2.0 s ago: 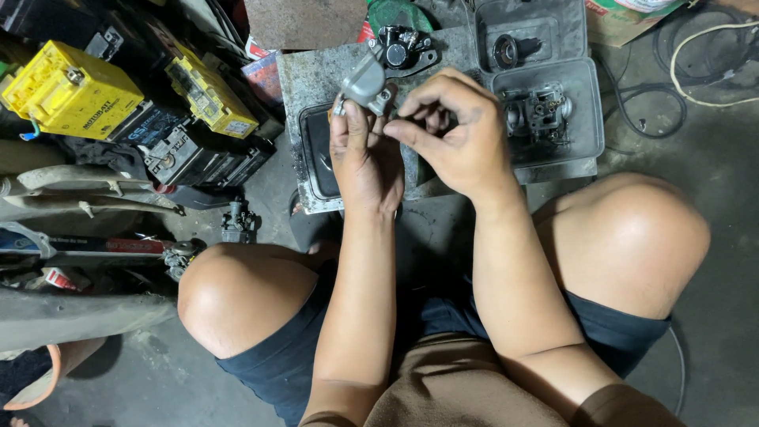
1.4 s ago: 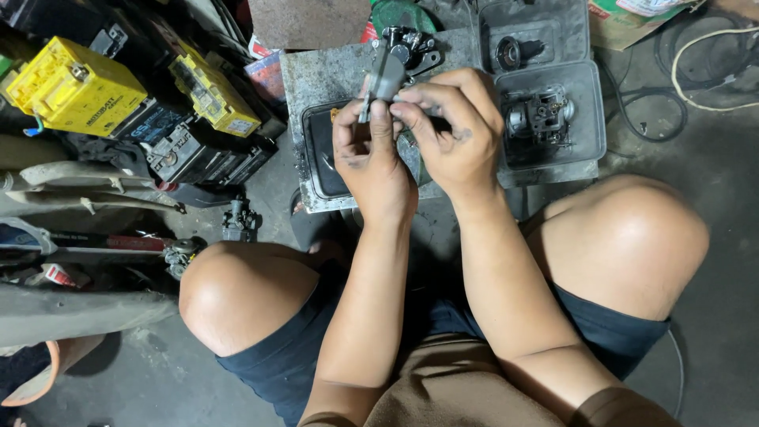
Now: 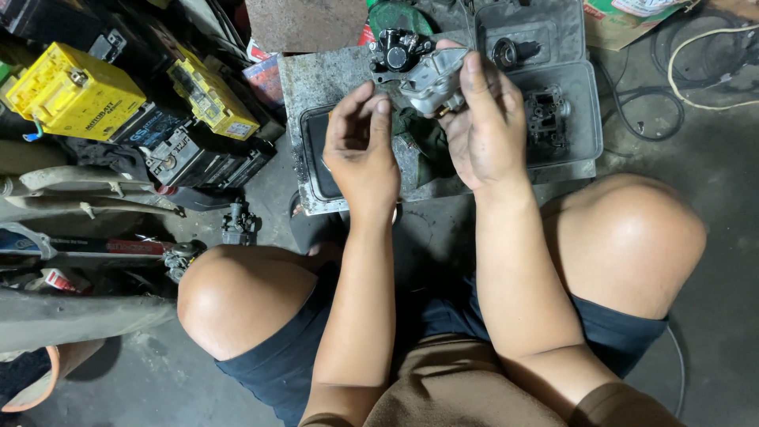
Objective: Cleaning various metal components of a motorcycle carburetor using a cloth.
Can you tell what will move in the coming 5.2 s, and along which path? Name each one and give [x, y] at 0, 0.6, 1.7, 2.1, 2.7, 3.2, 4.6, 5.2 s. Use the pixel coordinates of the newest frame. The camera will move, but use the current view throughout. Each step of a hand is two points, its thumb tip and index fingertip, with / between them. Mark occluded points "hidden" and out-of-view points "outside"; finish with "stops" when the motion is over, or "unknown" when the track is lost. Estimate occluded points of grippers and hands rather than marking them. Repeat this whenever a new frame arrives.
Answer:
silver carburetor float bowl: [432, 81] [431, 86] [405, 97] [379, 102] [360, 132] [358, 132] [396, 99] [403, 98]
left hand: [386, 108]/[370, 89] [365, 103]/[373, 98] [383, 106]/[381, 86] [340, 103]/[363, 84] [313, 114]/[373, 84] [314, 119]/[371, 96] [399, 124]/[355, 70] [427, 134]/[365, 71]
right hand: [472, 65]/[443, 46] [458, 68]/[440, 54] [407, 121]/[412, 75] [418, 100]/[416, 60] [397, 111]/[410, 56] [414, 116]/[417, 71] [413, 103]/[404, 90] [434, 96]/[418, 76]

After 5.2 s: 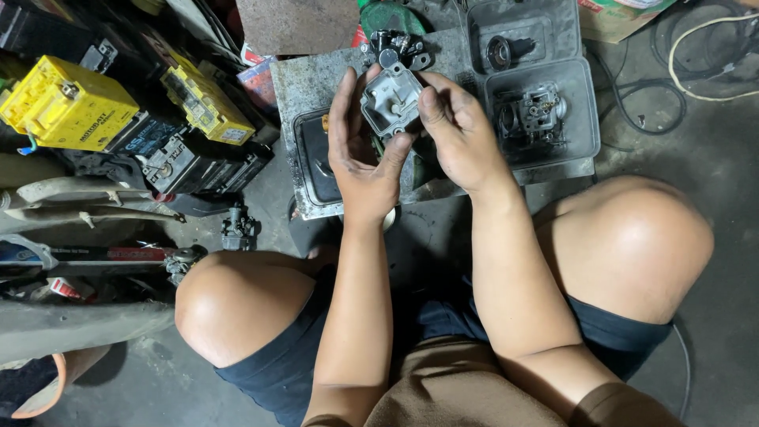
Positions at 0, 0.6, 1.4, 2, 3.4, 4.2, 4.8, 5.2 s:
silver carburetor float bowl: [393, 101] [401, 125] [342, 119] [332, 124] [336, 124] [340, 121] [380, 105] [378, 107]
dark green cloth: [425, 160] [425, 160] [425, 160] [422, 143] [418, 148] [411, 157] [398, 164] [392, 140]
left hand: [417, 137]/[353, 75] [361, 107]/[393, 96] [303, 112]/[335, 106] [293, 123]/[325, 112] [298, 122]/[327, 105] [304, 123]/[340, 97] [339, 115]/[380, 93] [331, 104]/[376, 89]
right hand: [423, 98]/[408, 78] [410, 113]/[404, 87] [454, 120]/[438, 108] [443, 142]/[442, 139] [458, 141]/[460, 139] [418, 113]/[440, 114] [414, 105]/[418, 109] [396, 140]/[396, 98]

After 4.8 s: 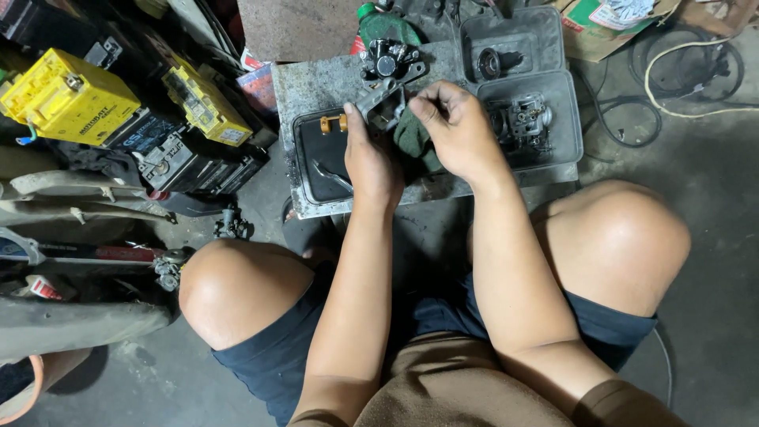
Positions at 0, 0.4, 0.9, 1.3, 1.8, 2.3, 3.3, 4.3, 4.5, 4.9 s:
silver carburetor float bowl: [382, 104] [380, 106] [389, 91] [393, 91] [376, 95] [367, 106] [339, 109] [344, 105] stops
dark green cloth: [414, 134] [405, 117] [402, 109] [415, 117] [394, 118] [385, 132] [362, 126] [364, 129] [364, 128] [373, 127]
left hand: [343, 112]/[382, 93] [337, 100]/[379, 89] [346, 86]/[390, 84] [349, 80]/[393, 78] [345, 101]/[388, 71] [329, 112]/[366, 92] [301, 110]/[336, 101] [304, 105]/[347, 89] [303, 99]/[348, 90] [303, 113]/[346, 91]
right hand: [414, 104]/[418, 109] [397, 136]/[398, 96] [409, 132]/[387, 115] [423, 125]/[399, 106] [399, 135]/[384, 94] [393, 136]/[370, 105] [365, 138]/[347, 105] [378, 147]/[347, 122] [379, 147]/[346, 121] [381, 146]/[362, 115]

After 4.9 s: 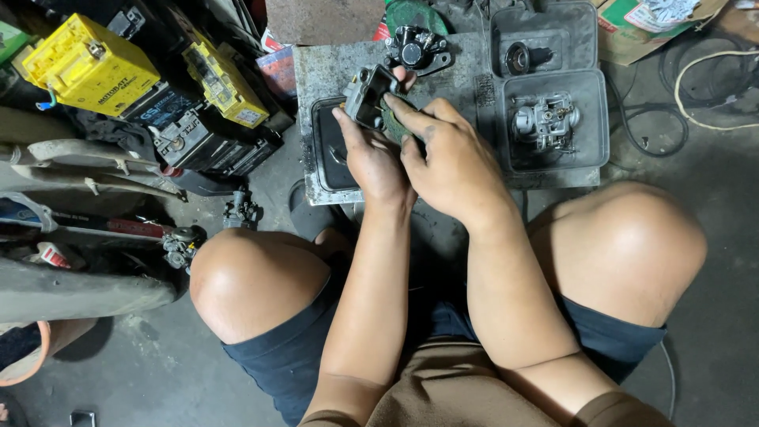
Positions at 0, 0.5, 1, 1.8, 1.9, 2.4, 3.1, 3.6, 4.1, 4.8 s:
silver carburetor float bowl: [371, 96] [378, 98] [390, 95] [377, 100] [378, 103] [375, 120] [367, 130] [360, 129] [360, 135] [361, 129]
dark green cloth: [400, 122] [416, 128] [411, 138] [424, 133] [429, 135] [427, 125] [403, 138] [385, 132] [381, 145] [402, 148]
left hand: [327, 101]/[373, 81] [333, 108]/[373, 76] [361, 107]/[380, 67] [329, 103]/[368, 71] [324, 101]/[371, 71] [334, 113]/[373, 85] [324, 107]/[370, 98] [329, 107]/[355, 104] [329, 116]/[354, 107] [306, 103]/[353, 86]
right hand: [406, 143]/[388, 108] [418, 145]/[405, 109] [414, 158]/[391, 115] [437, 142]/[404, 106] [446, 136]/[411, 82] [438, 135]/[438, 89] [414, 133]/[391, 101] [397, 146]/[366, 114] [389, 161]/[365, 142] [420, 135]/[381, 123]

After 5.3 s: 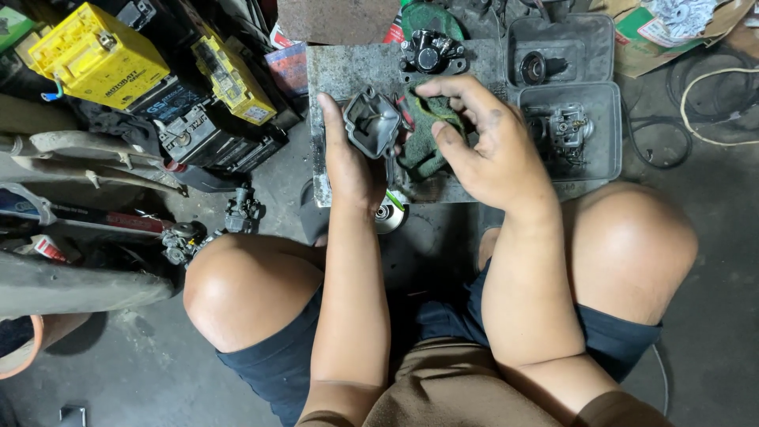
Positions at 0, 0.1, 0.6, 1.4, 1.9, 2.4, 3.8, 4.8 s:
silver carburetor float bowl: [372, 123] [371, 130] [371, 138] [381, 136] [400, 135] [400, 134] [396, 120] [432, 105]
dark green cloth: [427, 134] [422, 140] [409, 149] [413, 158] [429, 168] [437, 165] [478, 179] [478, 179]
left hand: [316, 101]/[379, 104] [307, 106]/[372, 89] [326, 105]/[375, 97] [351, 105]/[393, 114] [374, 108]/[412, 119] [371, 109]/[407, 116] [367, 91]/[374, 107] [403, 94]/[409, 87]
right hand: [440, 132]/[424, 93] [432, 135]/[413, 98] [416, 160]/[391, 131] [418, 155]/[390, 126] [431, 160]/[407, 139] [444, 159]/[433, 141] [434, 114]/[428, 136] [439, 144]/[455, 125]

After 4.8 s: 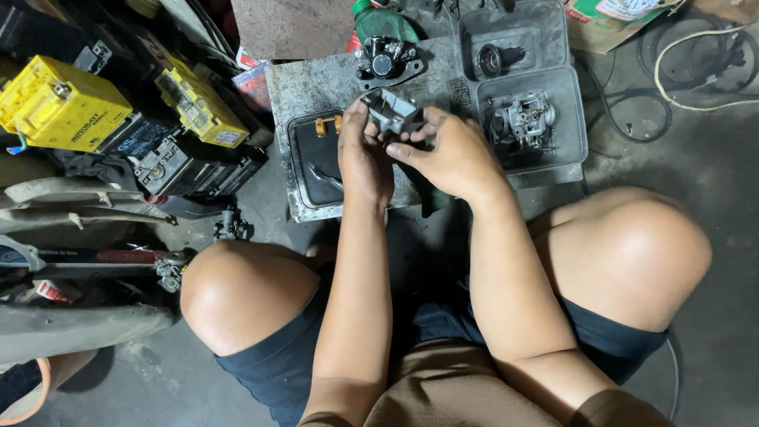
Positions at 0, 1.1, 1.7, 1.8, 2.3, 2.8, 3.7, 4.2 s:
silver carburetor float bowl: [390, 111] [417, 98] [457, 82] [473, 82] [554, 77] [478, 82] [423, 93] [437, 74]
left hand: [359, 105]/[367, 96] [404, 133]/[393, 91] [416, 120]/[418, 115] [419, 123]/[420, 124] [406, 117]/[404, 105] [460, 141]/[440, 86] [439, 126]/[398, 74] [428, 125]/[390, 74]
right hand: [399, 150]/[416, 129] [417, 132]/[425, 91] [452, 112]/[458, 77] [464, 108]/[475, 80] [551, 89]/[565, 79] [485, 114]/[482, 65] [446, 94]/[426, 74] [475, 72]/[431, 52]

